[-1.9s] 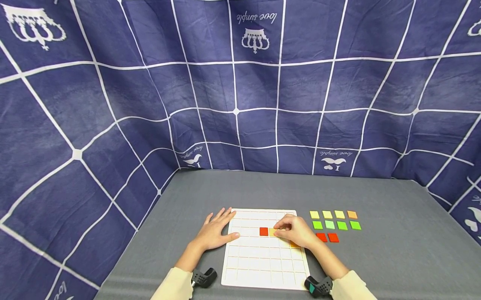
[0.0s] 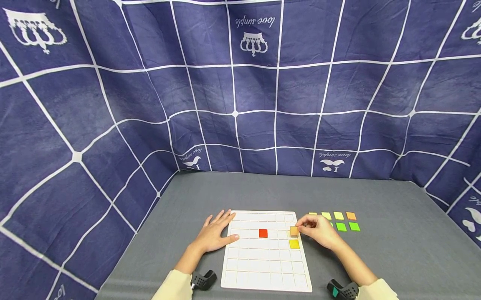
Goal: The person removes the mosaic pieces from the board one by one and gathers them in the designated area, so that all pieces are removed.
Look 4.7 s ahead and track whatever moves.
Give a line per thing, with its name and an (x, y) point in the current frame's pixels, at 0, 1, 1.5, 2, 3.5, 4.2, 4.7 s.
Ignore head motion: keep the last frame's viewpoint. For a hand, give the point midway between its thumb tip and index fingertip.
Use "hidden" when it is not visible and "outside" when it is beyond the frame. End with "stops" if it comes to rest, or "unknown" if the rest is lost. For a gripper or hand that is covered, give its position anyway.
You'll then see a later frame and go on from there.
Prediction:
light orange square tile: (294, 231) (328, 232) (338, 233) (347, 235) (349, 239) stops
right hand: (297, 231) (332, 232) (343, 233) (351, 234) (352, 242) (349, 235) (328, 228)

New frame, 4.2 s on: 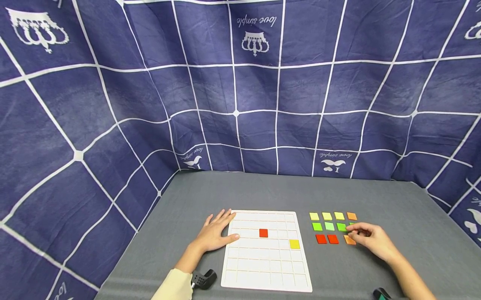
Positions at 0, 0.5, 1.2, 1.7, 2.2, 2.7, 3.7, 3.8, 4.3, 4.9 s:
right hand: (349, 236) (329, 228) (308, 224) (290, 223) (276, 225) (266, 233) (265, 236) (265, 236) (265, 235) (270, 233)

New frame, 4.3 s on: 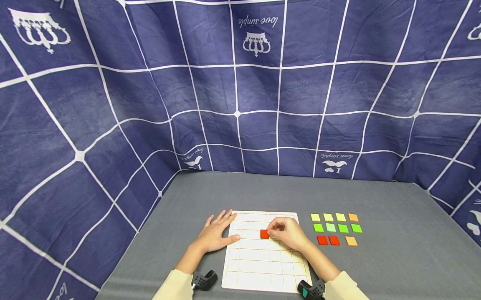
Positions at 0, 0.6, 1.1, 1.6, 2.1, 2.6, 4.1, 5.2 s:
red square tile: (265, 234) (269, 233) (280, 229) (296, 228) (310, 229) (322, 228) (355, 231) (365, 240)
right hand: (266, 236) (271, 233) (282, 230) (298, 229) (314, 229) (326, 229) (360, 232) (370, 241)

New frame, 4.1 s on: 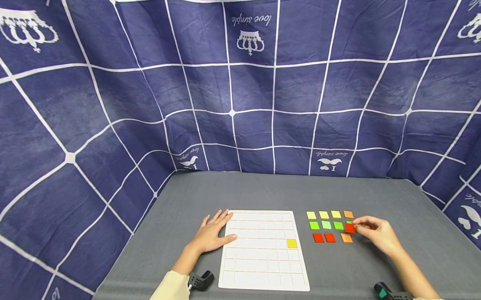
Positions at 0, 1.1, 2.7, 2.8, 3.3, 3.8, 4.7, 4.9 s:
red square tile: (350, 228) (360, 237) stops
right hand: (355, 229) (364, 238) (357, 234) (354, 233) (342, 228) (329, 228) (301, 231) (295, 237)

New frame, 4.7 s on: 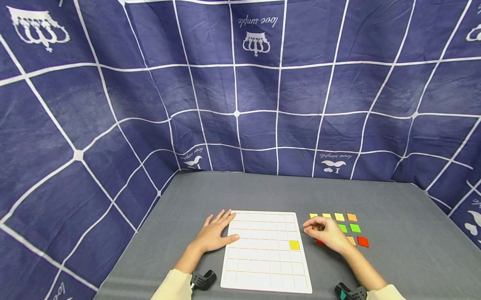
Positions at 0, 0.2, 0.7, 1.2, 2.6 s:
right hand: (304, 233) (298, 238) (292, 247) (293, 250) (299, 244)

